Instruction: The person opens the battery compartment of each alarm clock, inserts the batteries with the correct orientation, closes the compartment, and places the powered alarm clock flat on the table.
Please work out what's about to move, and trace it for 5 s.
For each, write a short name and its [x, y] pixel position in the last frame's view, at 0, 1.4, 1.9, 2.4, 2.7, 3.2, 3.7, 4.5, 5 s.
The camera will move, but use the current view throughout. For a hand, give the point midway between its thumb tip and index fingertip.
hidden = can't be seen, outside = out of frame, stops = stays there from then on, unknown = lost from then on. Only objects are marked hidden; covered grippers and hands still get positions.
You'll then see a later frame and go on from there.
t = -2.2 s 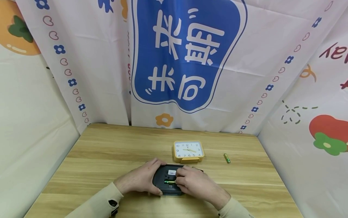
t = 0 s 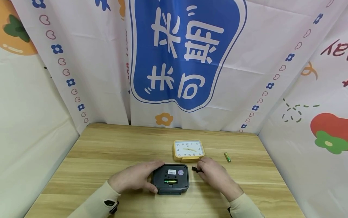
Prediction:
black battery cover: [196, 170] [193, 167] [188, 166] [180, 170] [174, 172] [168, 175] [166, 176] stops
right hand: [194, 172] [193, 169] [188, 168] [180, 171] [175, 173] [169, 176] [167, 177] stops

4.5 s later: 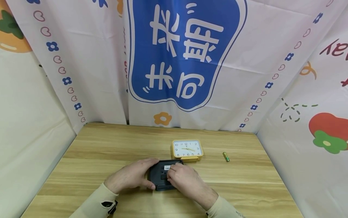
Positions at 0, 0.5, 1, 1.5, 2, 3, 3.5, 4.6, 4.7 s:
blue alarm clock: [166, 175] [166, 175] [166, 175] [166, 175] [167, 175] [172, 172] [174, 167] [175, 159] [175, 158]
black battery cover: [165, 177] [165, 177] [165, 177] [166, 178] [166, 177] [172, 170] stops
right hand: [164, 179] [164, 179] [167, 179] [167, 180] [169, 178] [175, 160] [178, 157] [181, 152] [181, 151]

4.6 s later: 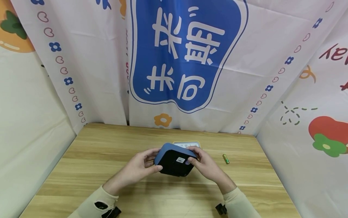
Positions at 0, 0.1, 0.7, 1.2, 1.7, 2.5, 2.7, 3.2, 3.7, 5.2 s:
blue alarm clock: [176, 160] [176, 159] [174, 153] [172, 148] [173, 149] [175, 152] [175, 153] [175, 157] [172, 165] [165, 158]
left hand: [158, 157] [158, 157] [158, 154] [157, 154] [162, 159] [166, 169] [167, 169] [160, 154] [161, 147] [149, 147]
right hand: [181, 154] [181, 153] [184, 146] [184, 146] [182, 146] [182, 149] [182, 149] [180, 151] [175, 157] [177, 157]

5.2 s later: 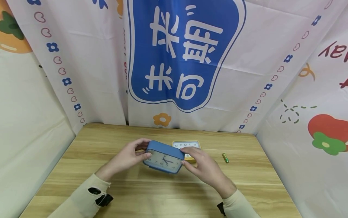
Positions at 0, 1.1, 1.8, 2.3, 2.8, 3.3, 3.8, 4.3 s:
blue alarm clock: [164, 157] [141, 142] [130, 139] [127, 140] stops
left hand: [148, 147] [125, 134] [114, 131] [110, 133] [112, 135] [115, 128] [127, 131] [139, 140]
right hand: [176, 156] [180, 160] [181, 160] [182, 160] [182, 160] [183, 158] [185, 153] [185, 151]

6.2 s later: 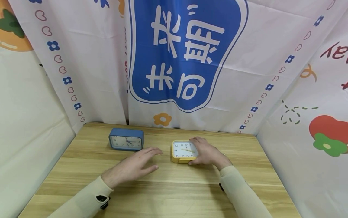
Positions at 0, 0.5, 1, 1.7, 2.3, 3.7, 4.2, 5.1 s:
yellow alarm clock: [186, 151] [185, 149] [182, 148] [178, 147] [174, 147] [169, 145] [169, 148] [171, 151]
left hand: [156, 159] [157, 154] [159, 148] [162, 147] [165, 146] [163, 146] [165, 148] [168, 151]
right hand: [184, 151] [184, 149] [182, 149] [177, 149] [173, 150] [173, 144] stops

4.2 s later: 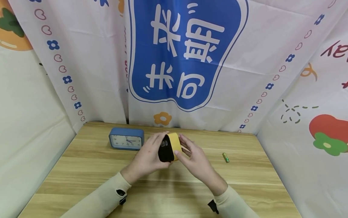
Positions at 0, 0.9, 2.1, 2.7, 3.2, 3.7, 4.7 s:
yellow alarm clock: [169, 147] [170, 150] [171, 151] [171, 157] [172, 165] [171, 172] [171, 172]
left hand: [165, 148] [168, 150] [159, 151] [159, 158] [161, 165] [160, 170] [160, 170]
right hand: [172, 142] [174, 144] [182, 142] [181, 147] [181, 148] [181, 149] [170, 162]

